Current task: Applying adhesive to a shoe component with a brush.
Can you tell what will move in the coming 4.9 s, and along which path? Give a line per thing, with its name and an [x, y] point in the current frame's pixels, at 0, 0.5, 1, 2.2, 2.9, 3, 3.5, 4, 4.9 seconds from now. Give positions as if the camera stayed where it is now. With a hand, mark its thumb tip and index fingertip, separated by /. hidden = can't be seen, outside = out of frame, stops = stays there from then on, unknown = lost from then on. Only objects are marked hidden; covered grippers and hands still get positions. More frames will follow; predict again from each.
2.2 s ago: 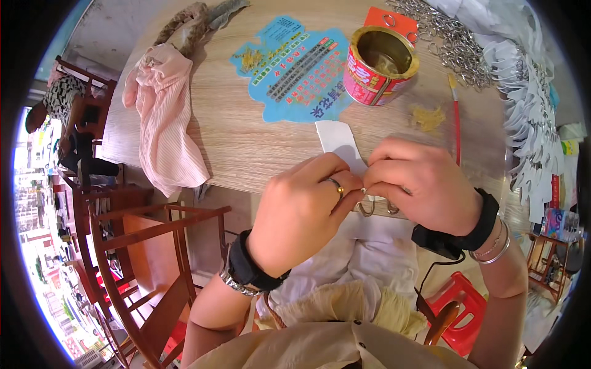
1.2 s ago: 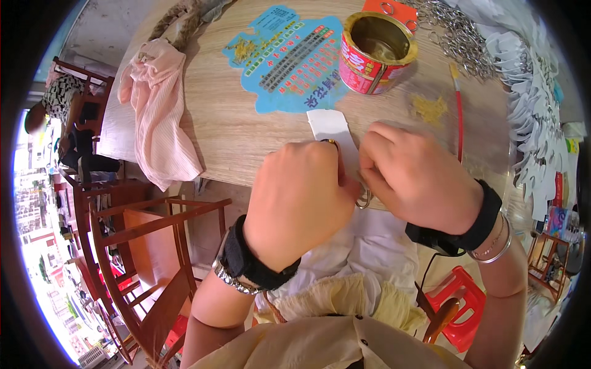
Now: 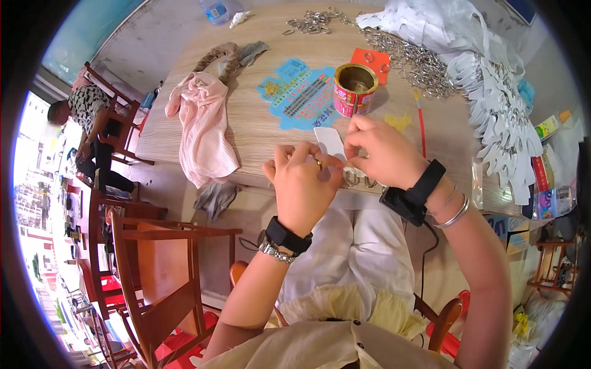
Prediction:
left hand: [333, 171]/[332, 168] [342, 191]/[340, 169] [338, 206]/[344, 170] [332, 180]/[332, 183] [315, 194]/[336, 177] [313, 197]/[338, 174] [303, 200]/[331, 169] [311, 208]/[335, 173] [317, 214]/[329, 188]
right hand: [351, 157]/[356, 156] [364, 164]/[360, 163] [361, 205]/[357, 163] [368, 193]/[360, 162] [364, 190]/[355, 162] [364, 190]/[353, 163] [359, 191]/[349, 165] stops

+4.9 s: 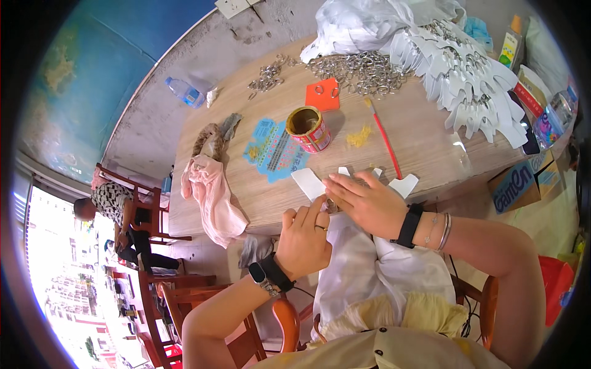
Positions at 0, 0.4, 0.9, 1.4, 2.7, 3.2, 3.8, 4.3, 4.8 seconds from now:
left hand: [321, 240]/[322, 216] [324, 245]/[327, 207] [333, 244]/[324, 237] [339, 245]/[325, 241] [345, 242]/[328, 239] [342, 242]/[325, 240] [343, 230]/[326, 232] [353, 238]/[332, 239] [358, 244]/[336, 244]

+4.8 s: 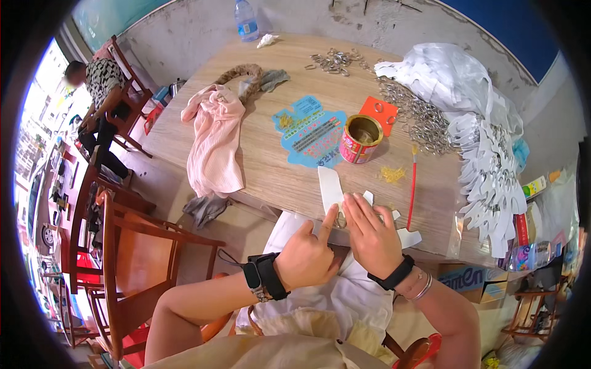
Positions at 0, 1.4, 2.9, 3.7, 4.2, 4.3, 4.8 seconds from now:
white shoe component with metal rings: [333, 194] [336, 191] [331, 190] [352, 205] [353, 206] [353, 206] [346, 203]
left hand: [335, 262]/[315, 252] [340, 252]/[333, 240] [343, 257]/[328, 250] [336, 262]/[323, 257] stops
right hand: [355, 229]/[348, 204] [351, 239]/[349, 200] [346, 237]/[341, 185] [358, 247]/[360, 207] [366, 248]/[358, 212] [367, 247]/[359, 211] [362, 245]/[350, 206]

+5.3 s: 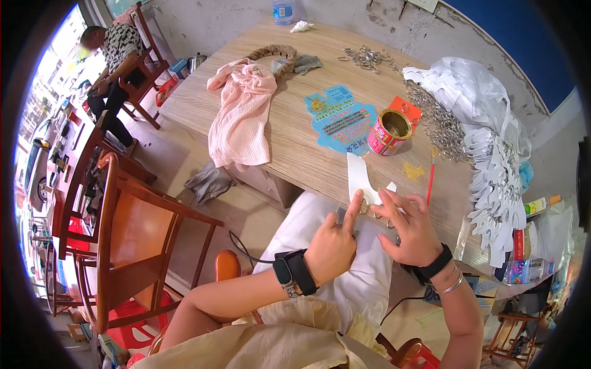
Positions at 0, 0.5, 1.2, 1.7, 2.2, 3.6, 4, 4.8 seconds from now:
white shoe component with metal rings: [371, 195] [374, 194] [372, 195] [370, 195] [363, 184] [371, 193] [367, 191] [382, 200]
right hand: [383, 236]/[380, 195] [385, 228]/[382, 187] [384, 224]/[386, 181] [384, 229]/[378, 188] [378, 228]/[366, 194] [391, 221]/[381, 185] [388, 222]/[376, 186] [394, 214]/[394, 176]

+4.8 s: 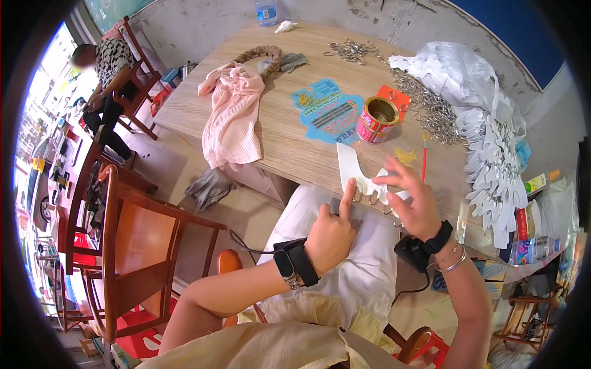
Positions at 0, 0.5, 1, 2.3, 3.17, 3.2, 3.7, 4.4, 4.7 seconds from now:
white shoe component with metal rings: [375, 187] [363, 182] [362, 181] [378, 193] [362, 196] [361, 196] [356, 201] stops
left hand: [341, 235]/[332, 232] [339, 233]/[332, 231] [340, 233]/[332, 230] [351, 230]/[336, 239] [310, 216]/[311, 236] [309, 217]/[311, 236] [328, 236]/[330, 243] [333, 222]/[334, 223] [334, 221]/[339, 218]
right hand: [387, 200]/[384, 162] [386, 200]/[372, 186] [386, 199]/[369, 171] [430, 210]/[427, 193] [378, 233]/[377, 215] [370, 237]/[368, 218] [356, 232]/[354, 217] stops

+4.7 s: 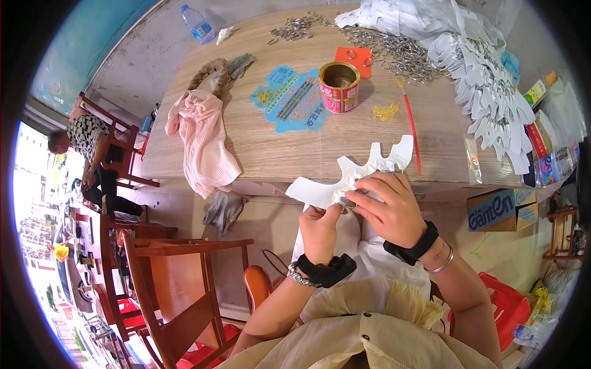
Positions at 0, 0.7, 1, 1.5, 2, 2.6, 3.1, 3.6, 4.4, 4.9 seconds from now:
white shoe component with metal rings: [351, 176] [351, 176] [350, 176] [350, 176] [374, 213] [438, 189] [509, 102] [478, 59] [474, 56] hidden
left hand: [337, 205]/[341, 200] [335, 205]/[339, 203] [336, 203]/[339, 203] [335, 209]/[339, 216] [361, 243]/[363, 237] [390, 248]/[392, 228] [323, 243]/[323, 228] [321, 235]/[322, 224] [441, 231]/[452, 214] [378, 237]/[383, 228]
right hand: [361, 208]/[353, 195] [361, 210]/[351, 195] [360, 210]/[350, 196] [363, 211]/[353, 193] [394, 231]/[386, 234] [454, 202]/[438, 199] [518, 100]/[515, 96] [480, 55]/[480, 52] [462, 48]/[465, 38] [468, 24]/[461, 20]

